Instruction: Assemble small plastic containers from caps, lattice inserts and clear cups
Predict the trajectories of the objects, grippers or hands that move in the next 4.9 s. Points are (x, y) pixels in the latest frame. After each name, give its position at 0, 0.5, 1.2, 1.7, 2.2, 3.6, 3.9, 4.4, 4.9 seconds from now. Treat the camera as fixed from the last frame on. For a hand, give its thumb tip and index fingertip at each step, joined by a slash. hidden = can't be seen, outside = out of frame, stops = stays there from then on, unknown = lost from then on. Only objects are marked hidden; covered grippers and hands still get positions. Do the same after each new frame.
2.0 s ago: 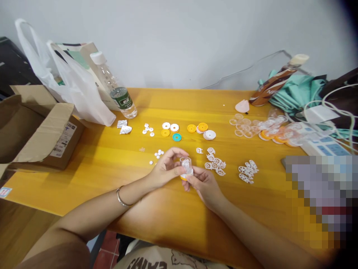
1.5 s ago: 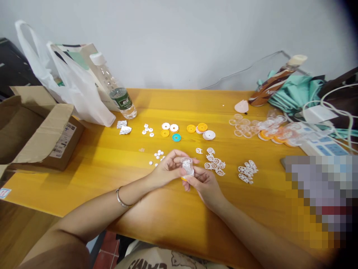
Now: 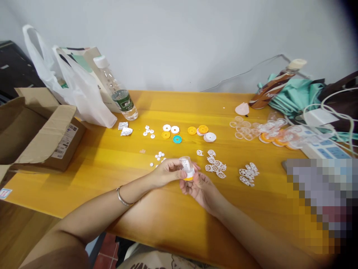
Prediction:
clear container with orange base: (187, 169) (188, 170) (191, 168) (280, 130) (271, 146) (267, 142) stops
small white washer: (145, 134) (145, 134) (145, 134) (145, 134) (145, 134) (145, 134) (144, 135) (161, 148) (184, 165)
left hand: (188, 175)/(197, 171) (188, 173)/(196, 172) (190, 175)/(196, 159) (198, 211)/(211, 186) (198, 210)/(208, 201) (155, 147)/(157, 139) (145, 134)/(147, 133) (185, 164)/(183, 165) (176, 141)/(176, 142)
right hand: (195, 173)/(186, 179) (196, 168)/(184, 177) (189, 179)/(186, 166) (267, 131)/(270, 129) (264, 148)/(271, 140) (183, 197)/(173, 176) (183, 203)/(173, 178) (181, 195)/(176, 186) (183, 195)/(177, 188)

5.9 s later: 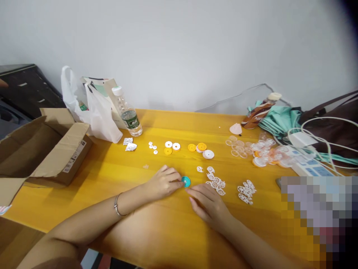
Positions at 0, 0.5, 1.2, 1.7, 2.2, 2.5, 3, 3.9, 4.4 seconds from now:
left hand: (182, 184)/(185, 184) (140, 166)/(140, 166) (144, 167)/(144, 168) (145, 167)/(144, 166) (144, 166)/(144, 167) (149, 168)/(151, 168) (184, 174)/(182, 179) (185, 179)/(186, 178) (185, 179)/(185, 178)
right hand: (194, 197)/(187, 192) (190, 188)/(189, 177) (188, 183)/(185, 175) (191, 185)/(188, 176) (193, 185)/(189, 177) (197, 183)/(195, 174) (187, 178)/(186, 181) stops

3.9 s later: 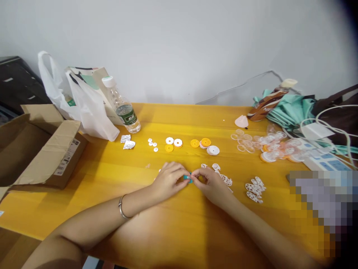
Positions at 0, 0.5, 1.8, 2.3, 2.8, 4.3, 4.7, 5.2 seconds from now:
left hand: (189, 179)/(190, 178) (188, 179)/(188, 177) (186, 177)/(189, 175) (185, 176)/(188, 174) (178, 189)/(185, 178) (178, 188)/(187, 180) (179, 189)/(185, 181) (167, 170)/(170, 167)
right hand: (194, 177)/(191, 180) (192, 176)/(190, 180) (191, 177)/(190, 180) (193, 175)/(193, 177) (192, 184)/(189, 178) stops

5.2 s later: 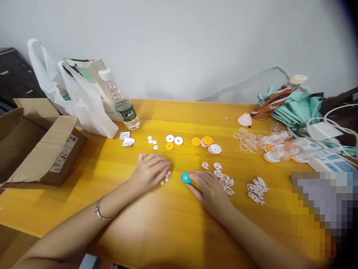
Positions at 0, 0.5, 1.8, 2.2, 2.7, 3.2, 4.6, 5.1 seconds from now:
small white round plug: hidden (166, 167) hidden hidden hidden (182, 183) stops
left hand: (167, 169)/(170, 165) (162, 166)/(167, 165) (168, 172)/(171, 169) (180, 186)/(181, 186) (180, 186)/(183, 185) (171, 176)/(179, 173) (184, 191)/(186, 179) (184, 189)/(185, 177)
right hand: (190, 183)/(187, 177) (191, 183)/(187, 175) (190, 185)/(186, 174) (188, 186)/(186, 174) (188, 186)/(186, 175) (188, 186)/(186, 177) (195, 185)/(191, 184) (193, 189)/(188, 189)

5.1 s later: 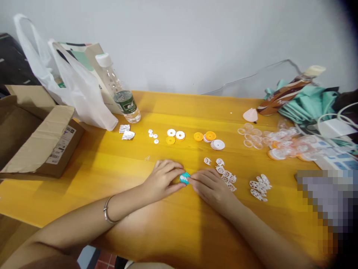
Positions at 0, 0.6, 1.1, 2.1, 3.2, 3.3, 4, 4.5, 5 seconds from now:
teal plastic disc: (185, 179) (185, 178) (186, 177) (185, 177) (186, 177) (188, 176) (191, 171) (191, 173) (190, 176)
small white round plug: (182, 178) (182, 177) (183, 177) (184, 175) (185, 174) (187, 173) (190, 169) hidden hidden
white round cap: (219, 144) (219, 144) (219, 144) (213, 152) (176, 160) (178, 162) (183, 170) (185, 172) (185, 176)
left hand: (185, 185)/(186, 172) (184, 184)/(186, 172) (183, 184)/(190, 170) (182, 183)/(188, 167) (170, 162)/(170, 165) (173, 165)/(172, 166) (181, 175)/(184, 164) (181, 178)/(183, 164) (181, 183)/(186, 168)
right hand: (195, 184)/(189, 184) (194, 183)/(189, 185) (203, 174)/(198, 171) (214, 160)/(222, 152) (188, 180)/(187, 172) (189, 180)/(188, 172) (189, 178)/(190, 165) (189, 180)/(189, 167) (187, 183)/(186, 168)

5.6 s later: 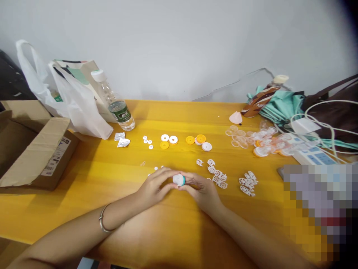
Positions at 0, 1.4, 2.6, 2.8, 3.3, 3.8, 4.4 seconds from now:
white lattice insert: hidden hidden (202, 166) (188, 174) (179, 174) stops
left hand: (175, 186)/(181, 173) (179, 193)/(183, 181) (181, 195)/(183, 175) (176, 188)/(177, 173) (173, 181)/(176, 179) (173, 179)/(176, 176) (171, 179)/(176, 176)
right hand: (181, 187)/(178, 175) (205, 166)/(206, 168) (206, 167)/(202, 160) (189, 175)/(189, 168) (203, 159)/(201, 155) (198, 166)/(195, 166) (195, 168)/(187, 164)

